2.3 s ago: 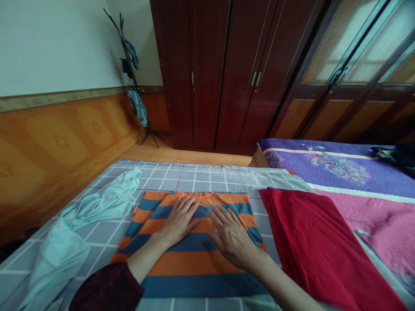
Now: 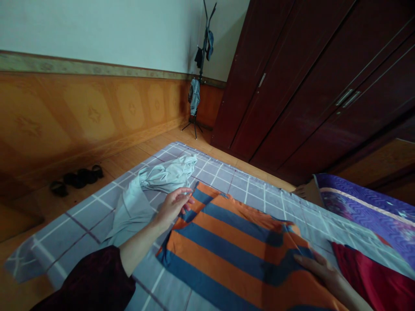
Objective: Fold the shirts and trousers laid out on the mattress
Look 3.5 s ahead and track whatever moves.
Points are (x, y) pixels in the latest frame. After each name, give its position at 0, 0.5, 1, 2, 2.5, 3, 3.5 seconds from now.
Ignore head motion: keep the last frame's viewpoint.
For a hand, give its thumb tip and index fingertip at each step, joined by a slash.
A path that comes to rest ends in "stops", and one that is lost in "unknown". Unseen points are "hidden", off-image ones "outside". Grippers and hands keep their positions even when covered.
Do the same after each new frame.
orange and blue striped shirt: (240, 252) (210, 239) (211, 233) (218, 251) stops
left hand: (191, 194)/(192, 191) (191, 195)/(191, 195) (192, 222)/(196, 198) (176, 248)/(177, 232) (167, 257)/(168, 247) (165, 261)/(165, 250) (166, 247)/(162, 255)
right hand: (295, 250)/(281, 247) (193, 222)/(194, 210) (222, 283)/(211, 277) outside (245, 309)/outside (246, 308)/outside outside

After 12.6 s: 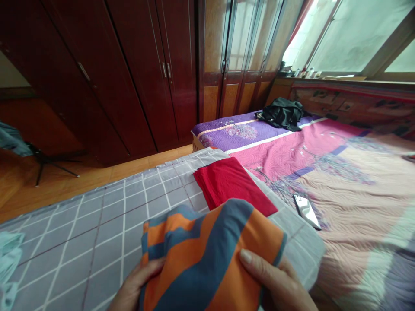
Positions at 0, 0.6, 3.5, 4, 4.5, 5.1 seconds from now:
orange and blue striped shirt: (207, 255) (235, 188) hidden (147, 191) stops
pale blue T-shirt: (8, 263) hidden hidden outside outside outside
left hand: (165, 257)/(174, 252) (219, 186)/(218, 182) outside unknown
right hand: (244, 252)/(221, 231) (252, 202)/(254, 196) unknown

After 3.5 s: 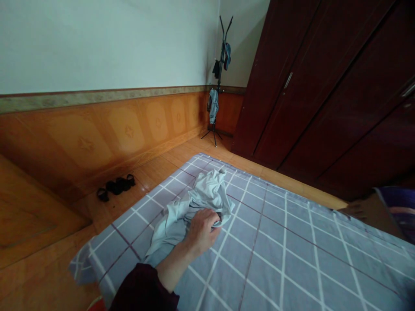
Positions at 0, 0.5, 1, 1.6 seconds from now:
pale blue T-shirt: (191, 210) (217, 235) (258, 273) outside

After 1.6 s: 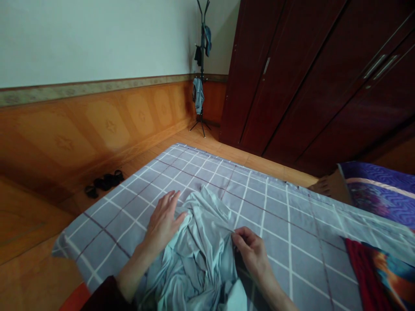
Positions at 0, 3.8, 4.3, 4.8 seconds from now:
pale blue T-shirt: (198, 255) (355, 112) (266, 211) (234, 246)
left hand: (185, 216)/(184, 199) (149, 90)/(159, 84) unknown

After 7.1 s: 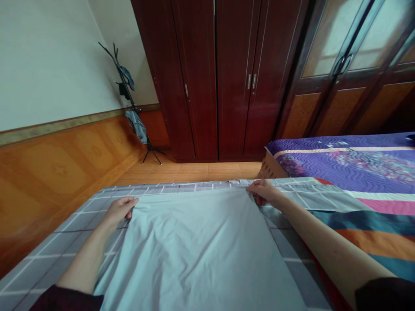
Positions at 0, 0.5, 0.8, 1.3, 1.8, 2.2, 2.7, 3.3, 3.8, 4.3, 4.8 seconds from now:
pale blue T-shirt: (198, 259) (204, 261) (203, 269) (208, 268) (206, 289) (202, 285) (201, 286) (206, 276) (208, 280) stops
left hand: (140, 200)/(136, 207) (152, 184)/(149, 187) (152, 193)/(149, 192) (150, 190)/(147, 188) (121, 241)/(115, 251) outside (113, 254)/(107, 260) (153, 192)/(150, 190) (169, 195)/(167, 185) (204, 234)/(203, 211) (151, 237)/(151, 218)
right hand: (247, 189)/(252, 194) (251, 184)/(250, 186) (249, 188)/(250, 190) (250, 183)/(251, 186) (241, 189)/(240, 184) (227, 200)/(228, 192) (226, 203)/(228, 191) (226, 203)/(228, 191) (220, 210)/(219, 195) (209, 224)/(207, 206) (220, 207)/(223, 197)

